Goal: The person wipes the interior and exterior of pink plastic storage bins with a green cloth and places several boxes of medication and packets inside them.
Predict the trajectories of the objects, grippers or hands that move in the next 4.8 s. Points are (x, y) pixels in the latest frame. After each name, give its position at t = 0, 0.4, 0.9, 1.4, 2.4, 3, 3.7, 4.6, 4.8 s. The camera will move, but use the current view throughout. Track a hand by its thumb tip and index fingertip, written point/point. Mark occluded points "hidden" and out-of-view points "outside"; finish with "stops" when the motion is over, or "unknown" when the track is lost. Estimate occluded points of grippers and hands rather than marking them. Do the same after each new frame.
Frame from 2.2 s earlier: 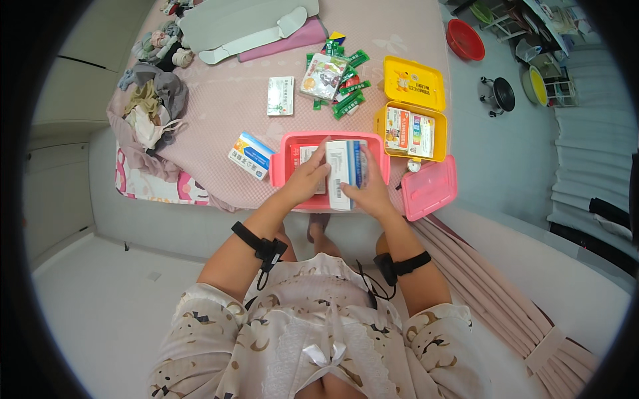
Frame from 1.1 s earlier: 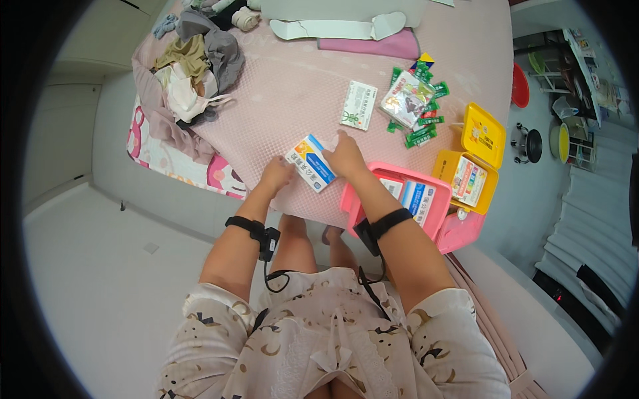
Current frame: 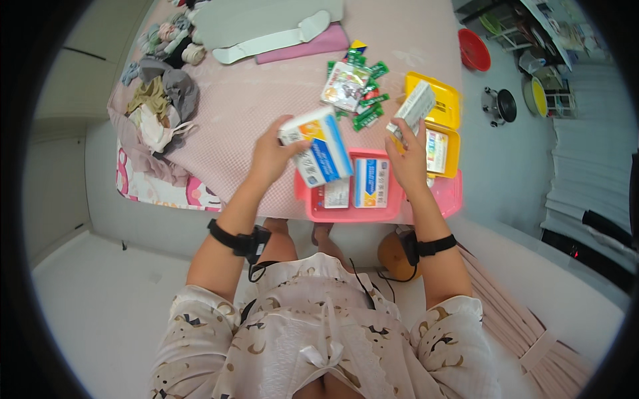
pink plastic storage bin: (350, 186) (350, 186) (350, 186) (353, 184) (260, 107) (261, 100) stops
blue and white medicine box: (318, 147) (375, 184) (376, 184) (376, 184) (277, 103) (277, 89) (283, 99) (282, 92) (282, 92)
white and green medicine box: (412, 110) (426, 171) (337, 180) (327, 178) (233, 108) (233, 101) stops
printed clear plastic packet: (344, 86) (344, 86) (344, 86) (344, 86) (344, 86) (351, 91) (349, 66) (255, 85) (258, 88)
left hand: (306, 146)/(292, 122) (368, 178)/(357, 147) (316, 175)/(320, 156) (302, 177)/(294, 162) (214, 119)/(208, 108) (272, 111)/(279, 90) (274, 101)/(268, 101) (242, 120)/(246, 97) (242, 121)/(249, 101)
right hand: (386, 142)/(391, 121) (404, 201)/(410, 183) (343, 218)/(329, 205) (391, 195)/(403, 184) (313, 125)/(319, 121) (346, 103)/(363, 107) (345, 88)/(355, 95) (263, 108)/(263, 99) (259, 112)/(262, 95)

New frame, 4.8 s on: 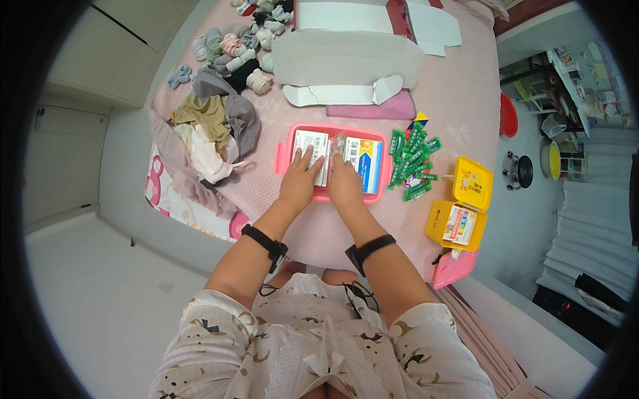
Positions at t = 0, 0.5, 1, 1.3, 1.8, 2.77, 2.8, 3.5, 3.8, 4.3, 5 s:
pink plastic bin lid: (454, 268) (454, 268) (454, 268) (454, 268) (451, 259) (470, 209) (461, 205) (329, 161) (334, 164) (335, 167) (338, 161)
left hand: (312, 177)/(321, 159) (329, 183)/(342, 158) (378, 202)/(395, 187) (423, 252)/(435, 245) (425, 265)/(435, 256) (433, 232)/(437, 225) (424, 223)/(425, 216) (286, 165)/(279, 155) (286, 169)/(277, 156) (290, 172)/(284, 165) (350, 177)/(359, 153)
right hand: (332, 174)/(336, 157) (331, 192)/(332, 185) (398, 225)/(401, 220) (440, 266)/(446, 262) (429, 283)/(430, 278) (481, 244)/(494, 230) (475, 237)/(491, 224) (363, 171)/(387, 152) (368, 177)/(384, 158) (371, 180)/(380, 176) (396, 196)/(407, 190)

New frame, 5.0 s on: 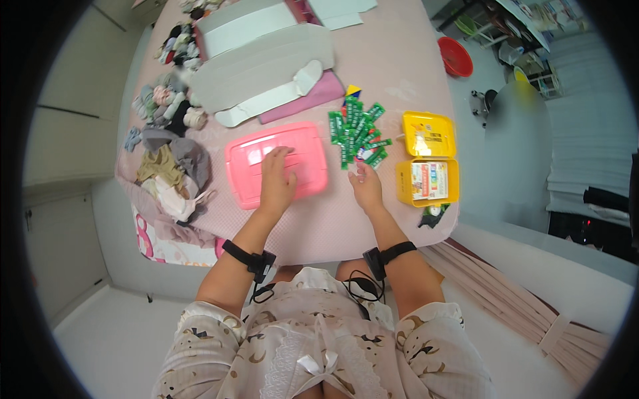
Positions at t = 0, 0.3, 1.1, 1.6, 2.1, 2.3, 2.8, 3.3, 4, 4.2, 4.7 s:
bunch of green sachets: (375, 157) (375, 157) (363, 161) (374, 145) (400, 148) (426, 168) (424, 173) (424, 174) (429, 181) stops
left hand: (288, 173)/(286, 149) (354, 178)/(360, 162) (357, 148)/(351, 132) (353, 145)/(348, 141) (407, 156)/(400, 146) (425, 177)/(427, 164) (431, 178)/(428, 174) (419, 180)/(422, 164) (379, 162)/(383, 148) (347, 154)/(335, 139) (337, 158)/(327, 149)
right hand: (347, 174)/(358, 164) (396, 187)/(402, 179) (368, 157)/(368, 148) (375, 157)/(377, 152) (400, 161)/(403, 151) (417, 181)/(425, 167) (415, 185)/(426, 172) (421, 185)/(428, 179) (400, 161)/(403, 152) (362, 148)/(368, 141) (352, 137)/(361, 137)

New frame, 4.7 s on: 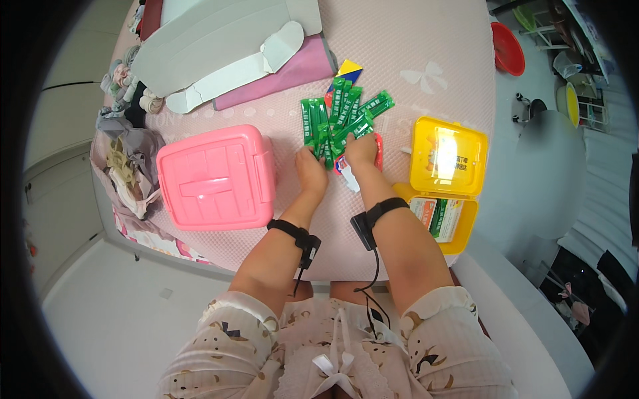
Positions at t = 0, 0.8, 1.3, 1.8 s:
bunch of green sachets: (349, 133) (429, 214) (430, 212) (439, 204)
left hand: (322, 158)/(311, 145) (422, 222)/(429, 205) (409, 222)/(421, 209) (408, 231)/(429, 217)
right hand: (349, 132)/(363, 134) (412, 212)/(425, 203) (418, 218)/(433, 209) (431, 219)/(448, 204)

